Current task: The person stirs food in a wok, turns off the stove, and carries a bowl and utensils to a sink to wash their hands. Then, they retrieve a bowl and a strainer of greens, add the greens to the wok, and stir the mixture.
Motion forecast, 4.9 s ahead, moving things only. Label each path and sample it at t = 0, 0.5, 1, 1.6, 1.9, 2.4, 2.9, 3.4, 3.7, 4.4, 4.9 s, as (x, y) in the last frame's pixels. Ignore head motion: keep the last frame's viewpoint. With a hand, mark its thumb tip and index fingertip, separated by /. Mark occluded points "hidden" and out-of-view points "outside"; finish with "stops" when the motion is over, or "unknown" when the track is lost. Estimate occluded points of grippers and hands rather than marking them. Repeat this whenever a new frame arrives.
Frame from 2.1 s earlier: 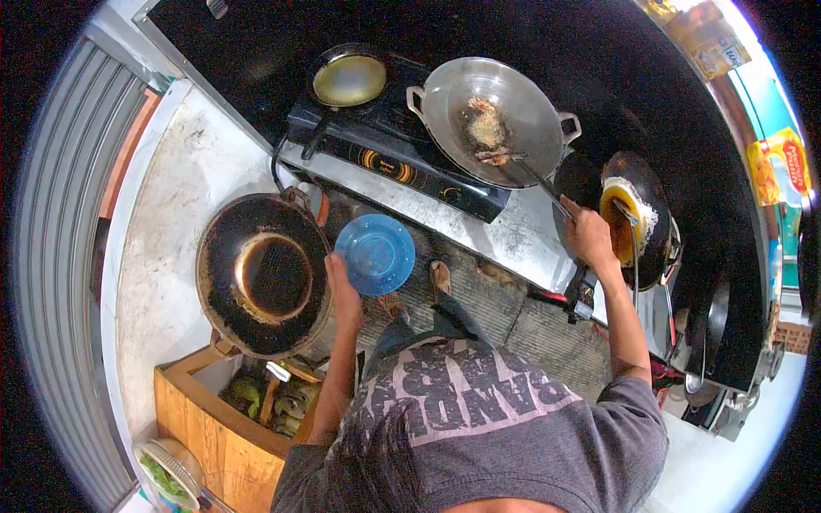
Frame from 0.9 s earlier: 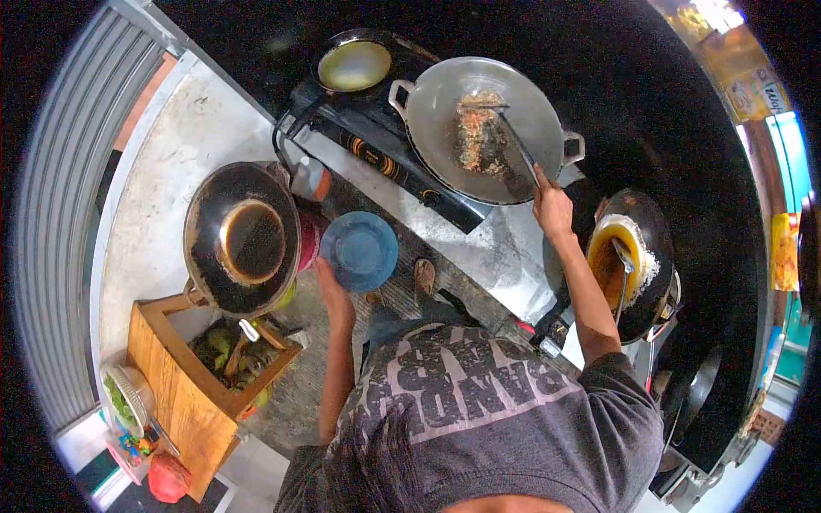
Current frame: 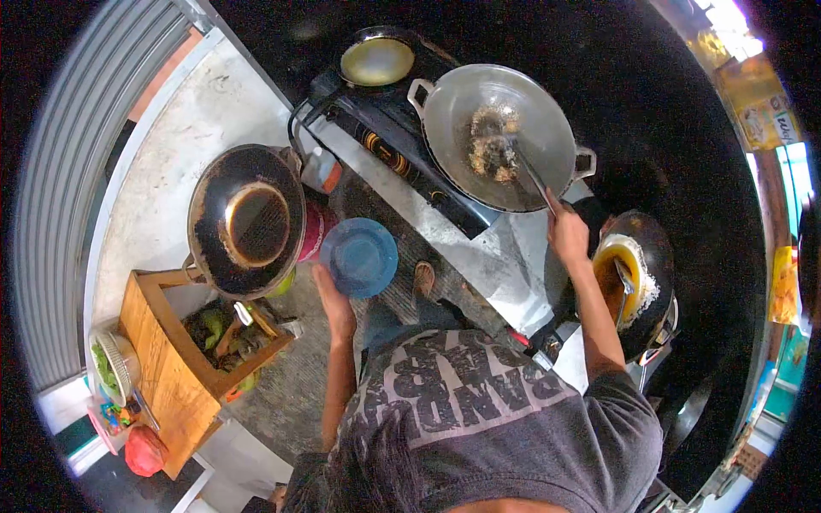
long metal spatula: (526, 167) (534, 163) (549, 158) (541, 179) (518, 176) (514, 187) (514, 187) (514, 187) (514, 187) (514, 187) hidden
translucent blue bowl: (358, 256) (368, 247) (373, 240) (343, 246) (339, 248) (371, 237) (352, 265) (319, 329) (301, 341) (296, 341) (283, 389)
left hand: (325, 271)/(317, 259) (326, 254)/(324, 246) (333, 247)/(330, 240) (305, 258)/(312, 248) (303, 264)/(304, 253) (320, 247)/(325, 239) (322, 282)/(323, 274) (291, 340)/(296, 334) (275, 350)/(285, 344) (271, 350)/(279, 344) (275, 418)/(274, 408)
right hand: (555, 216)/(552, 191) (561, 213)/(559, 194) (579, 209)/(578, 206) (581, 210)/(575, 197) (544, 215)/(547, 196) (559, 95)/(555, 101) (493, 144)/(494, 148) (429, 203)/(426, 221) (435, 200)/(429, 213) (414, 224)/(418, 238) (472, 160)/(480, 142)

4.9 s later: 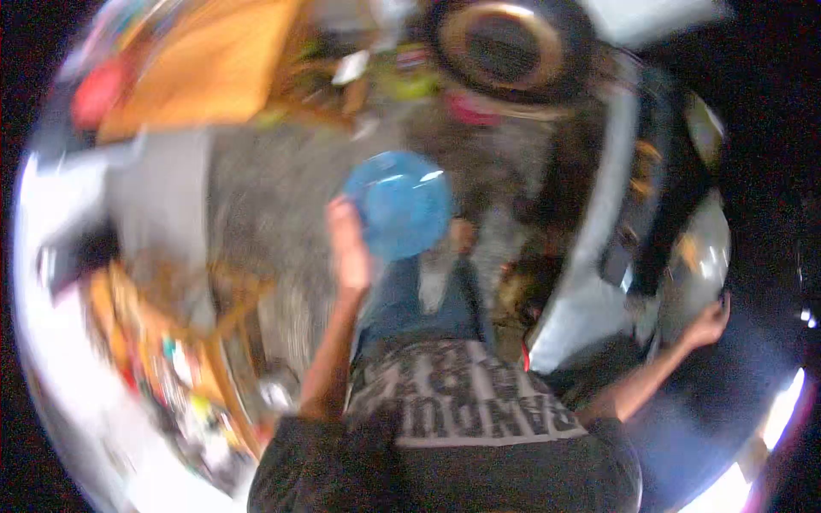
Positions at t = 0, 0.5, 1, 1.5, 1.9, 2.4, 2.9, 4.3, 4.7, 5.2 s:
translucent blue bowl: (398, 203) (296, 354) (265, 449) (251, 448) (226, 440) (217, 422) (212, 423) (269, 465) (262, 462) (277, 475)
lime green bowl: hidden (196, 413) (196, 413) (196, 413) (193, 415) (195, 412) (200, 432) (273, 472) (264, 469) (272, 485)
metal fork: hidden hidden hidden (192, 414) (190, 412) (190, 412) (192, 434) (264, 476) (256, 474) (267, 487)
metal spoon: hidden hidden hidden (230, 417) (230, 417) (230, 417) (230, 417) (225, 416) (215, 418) (264, 470)
left hand: (346, 220)/(346, 203) (270, 392)/(275, 372) (274, 467)/(274, 457) (257, 464)/(259, 454) (230, 454)/(233, 446) (221, 432)/(222, 424) (216, 430)/(211, 418) (285, 480)/(279, 467) (275, 475)/(270, 461) (281, 482)/(276, 474)
right hand: (712, 291)/(720, 289) (590, 159)/(595, 141) (272, 394)/(269, 390) (203, 407)/(203, 396) (194, 408)/(190, 394) (195, 405)/(197, 397) (201, 423)/(197, 418) (223, 419)/(220, 419) (218, 423)/(217, 421) (257, 478)/(257, 476)

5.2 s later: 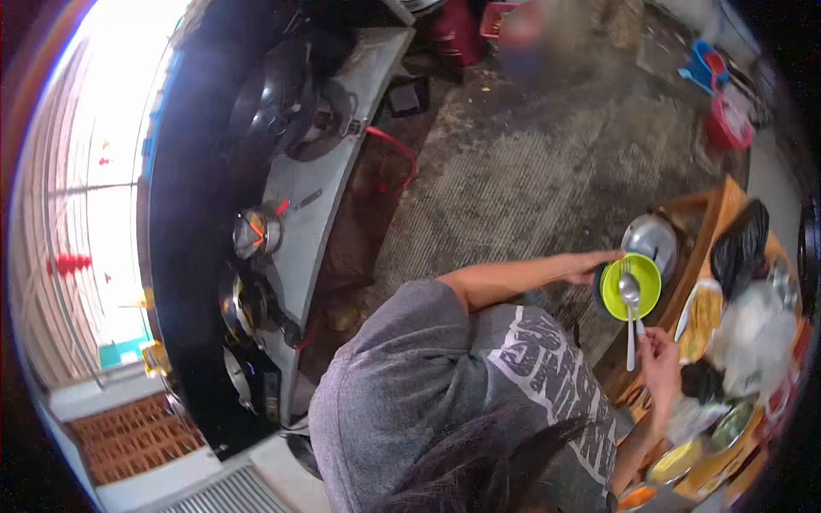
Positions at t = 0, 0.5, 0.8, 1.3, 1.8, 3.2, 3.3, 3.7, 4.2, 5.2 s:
translucent blue bowl: (608, 287) (583, 183) (650, 82) (700, 22) hidden hidden hidden hidden hidden hidden
lime green bowl: (630, 286) (598, 166) (636, 85) (689, 20) hidden hidden hidden hidden hidden hidden
metal fork: (635, 308) (625, 183) (654, 110) (701, 37) hidden hidden hidden hidden hidden hidden
metal spoon: (630, 318) (618, 206) (648, 115) (698, 42) hidden hidden hidden hidden hidden hidden
left hand: (622, 251)/(630, 268) (578, 151)/(601, 165) (598, 65)/(624, 94) outside/(677, 26) unknown
right hand: (644, 338)/(642, 339) (654, 182)/(646, 181) (695, 89)/(680, 97) (715, 57)/(718, 52) unknown

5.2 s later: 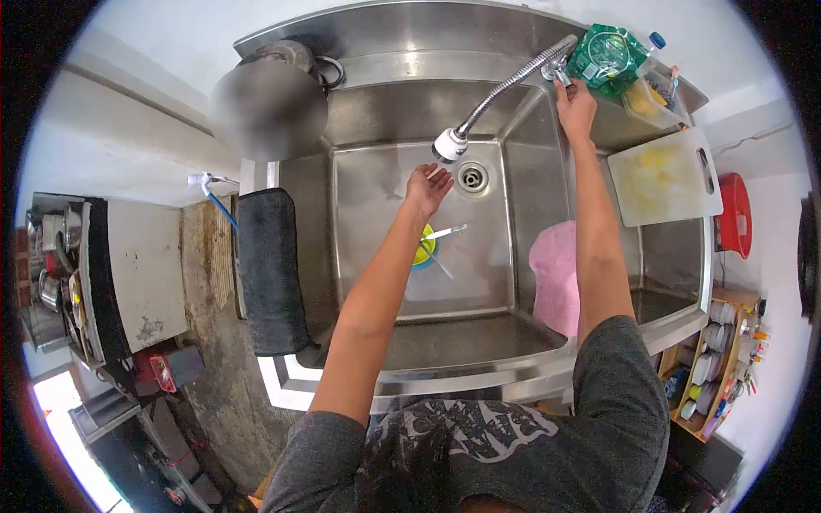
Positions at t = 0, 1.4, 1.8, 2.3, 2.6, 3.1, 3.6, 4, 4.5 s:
left hand: (427, 166)/(436, 165) (445, 155)/(463, 155) (425, 167)/(437, 171) (372, 187)/(373, 185) (367, 214)/(362, 214) (377, 195)/(382, 194) (441, 159)/(453, 157) (415, 166)/(413, 170) (358, 226)/(357, 223)
right hand: (558, 82)/(571, 81) (440, 169)/(439, 162) (515, 134)/(518, 129) (561, 80)/(564, 84) (559, 81)/(559, 85) (547, 104)/(542, 108) (441, 169)/(440, 168) (518, 126)/(522, 120) (556, 80)/(566, 74)

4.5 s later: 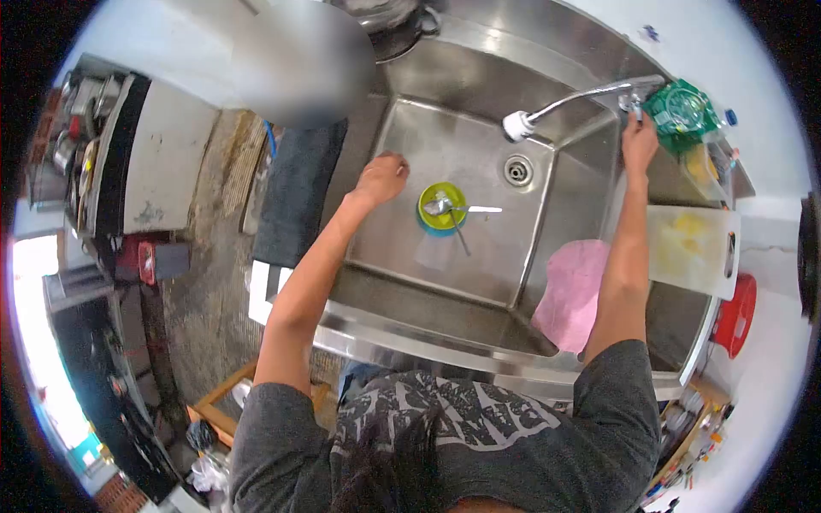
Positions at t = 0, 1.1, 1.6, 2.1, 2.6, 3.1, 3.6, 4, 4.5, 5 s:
left hand: (402, 170)/(401, 167) (200, 324)/(196, 326) (168, 356)/(168, 357) (142, 370)/(146, 368) (119, 390)/(119, 384) (150, 422)/(151, 423) (181, 447)/(186, 452) (201, 463)/(207, 467) (201, 485)/(205, 485) (201, 481)/(204, 481)
right hand: (631, 112)/(640, 111) (369, 225)/(368, 188) (184, 245)/(175, 237) (134, 378)/(141, 379) (133, 369)/(139, 373) (134, 394)/(138, 397) (150, 407)/(150, 405) (165, 443)/(164, 439) (142, 460)/(138, 459) (139, 462)/(138, 460)

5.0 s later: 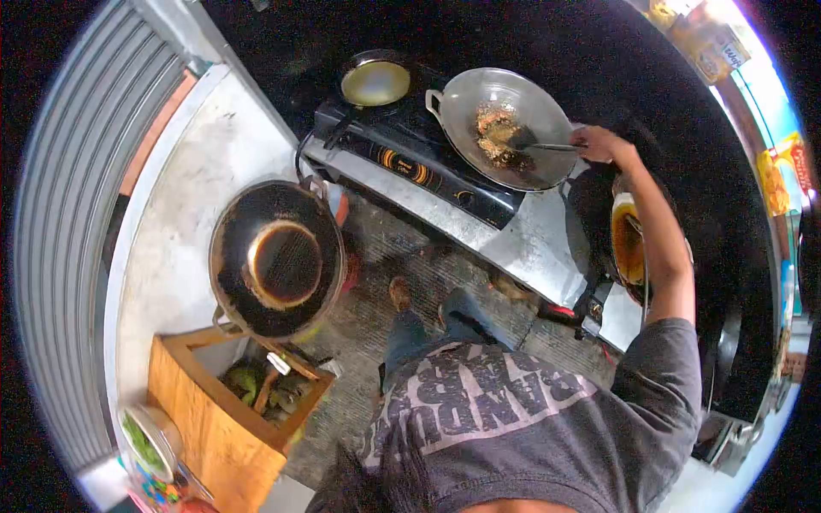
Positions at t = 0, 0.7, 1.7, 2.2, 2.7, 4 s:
long metal spatula: (545, 146) (519, 147) (573, 143) (544, 109) (537, 146) (545, 162)
left hand: (386, 385)/(381, 385) (372, 330)/(373, 332) (396, 339)/(395, 341) (408, 323)/(405, 324) (406, 300)/(403, 300) (393, 295)/(387, 289)
right hand: (578, 156)/(575, 148) (549, 162)/(548, 155) (609, 136)/(601, 127) (599, 108)/(588, 100) (587, 154)/(579, 146) (578, 164)/(571, 157)

